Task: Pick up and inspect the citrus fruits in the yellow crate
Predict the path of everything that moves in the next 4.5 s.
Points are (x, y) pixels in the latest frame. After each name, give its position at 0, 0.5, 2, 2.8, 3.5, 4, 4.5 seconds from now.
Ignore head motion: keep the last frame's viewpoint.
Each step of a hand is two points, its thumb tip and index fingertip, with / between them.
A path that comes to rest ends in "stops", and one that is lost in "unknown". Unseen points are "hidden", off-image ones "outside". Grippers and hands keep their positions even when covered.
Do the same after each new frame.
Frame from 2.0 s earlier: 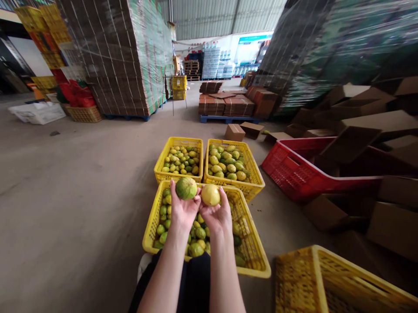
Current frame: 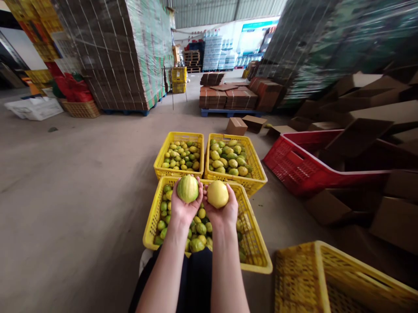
striped green-yellow citrus fruit: (187, 189) (190, 187) (187, 191) (195, 193) (217, 222) (227, 170) hidden
left hand: (182, 179)/(192, 174) (182, 179)/(188, 170) (181, 181)/(185, 179) (188, 184)/(193, 184) (217, 209)/(219, 211) (229, 171)/(228, 175) (162, 235)/(162, 239)

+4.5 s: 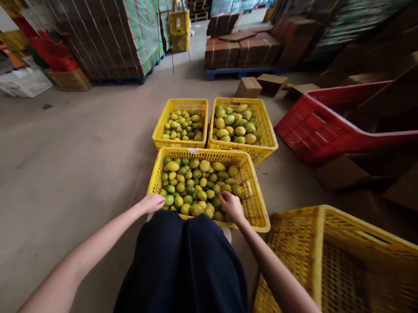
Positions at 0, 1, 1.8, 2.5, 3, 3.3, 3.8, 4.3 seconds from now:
dark green citrus fruit with a pale patch: hidden (205, 157) (250, 192) (247, 190) (228, 194) (227, 182) (213, 167) (202, 167)
light green oval citrus fruit: hidden hidden hidden (183, 159) (212, 170) (204, 177) (190, 161) (183, 162)
left hand: (164, 202)/(165, 205) (168, 195)/(170, 194) (172, 198)/(170, 194) (183, 160)/(188, 155) (201, 160)/(211, 163) (209, 182)/(204, 168) (190, 164)/(190, 151) (179, 158)/(186, 151)
right hand: (220, 197)/(219, 201) (212, 149)/(202, 150) (261, 186)/(251, 181) (259, 182)/(249, 181) (242, 182)/(231, 181) (236, 167)/(231, 168) (221, 155)/(212, 154) (206, 154)/(199, 154)

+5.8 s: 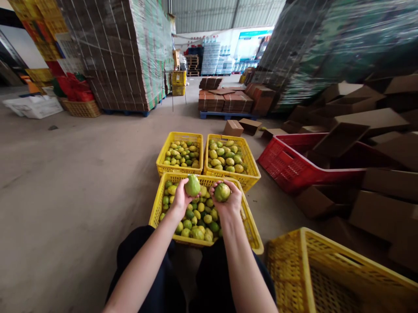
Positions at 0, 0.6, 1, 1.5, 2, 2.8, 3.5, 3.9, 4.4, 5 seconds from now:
dark green citrus fruit with a pale patch: (222, 192) (218, 191) (217, 193) (213, 192) (205, 194) (211, 195) (210, 194) (210, 195) (209, 193) (207, 195)
light green oval citrus fruit: (192, 185) (192, 185) (187, 182) (191, 185) (186, 184) (185, 185) (190, 185) (190, 186) (190, 183) (194, 194)
left hand: (187, 179)/(194, 178) (188, 178)/(195, 178) (182, 175)/(192, 178) (186, 177)/(196, 181) (181, 177)/(191, 180) (181, 179)/(188, 180) (186, 179)/(196, 182) (185, 178)/(195, 181) (184, 176)/(193, 178) (188, 182)/(195, 187)
right hand: (223, 181)/(224, 181) (217, 180)/(217, 181) (218, 184)/(215, 182) (215, 184)/(213, 182) (205, 186)/(204, 185) (214, 187)/(211, 185) (213, 186)/(210, 183) (211, 186)/(210, 183) (212, 180)/(209, 181) (211, 185)/(213, 182)

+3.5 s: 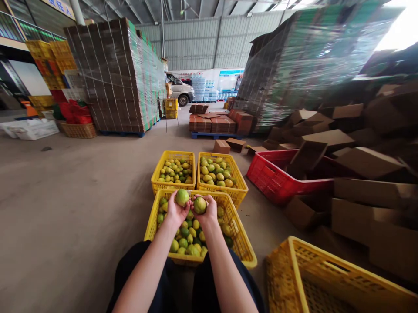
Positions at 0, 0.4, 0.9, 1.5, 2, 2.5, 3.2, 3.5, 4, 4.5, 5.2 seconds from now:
light green oval citrus fruit: (182, 197) (182, 198) (182, 195) (185, 203) (183, 202) (185, 201) (188, 204) (188, 204) (188, 203) (183, 194) (185, 199)
right hand: (202, 197)/(199, 194) (201, 197)/(199, 195) (201, 192)/(199, 193) (199, 195)/(201, 192) (197, 190)/(195, 195) (204, 189)/(199, 196) (205, 190)/(200, 196) (205, 191)/(200, 197) (206, 190)/(200, 195) (208, 196)/(204, 193) (205, 196)/(203, 196)

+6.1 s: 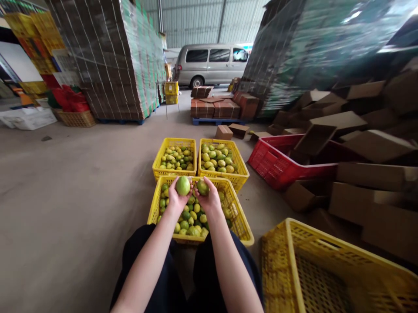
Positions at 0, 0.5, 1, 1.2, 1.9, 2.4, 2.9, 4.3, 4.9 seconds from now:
dark green citrus fruit with a pale patch: (202, 188) (211, 189) (201, 188) (197, 187) (185, 185) (184, 185) (185, 186) (194, 187) (188, 183)
light green oval citrus fruit: (183, 186) (178, 189) (190, 187) (186, 186) (205, 179) (198, 186) (199, 190) hidden (208, 188)
left hand: (180, 177)/(187, 178) (177, 179)/(181, 177) (185, 179)/(193, 173) (181, 178)/(191, 172) (181, 177)/(183, 176) (180, 175)/(183, 177) (177, 173)/(184, 179) (193, 181)/(194, 183) (186, 175)/(188, 177)
right hand: (203, 177)/(202, 179) (213, 180)/(208, 181) (188, 183)/(194, 172) (180, 195)/(188, 176) (199, 181)/(204, 176) (197, 181)/(195, 179) (203, 178)/(196, 182) unknown

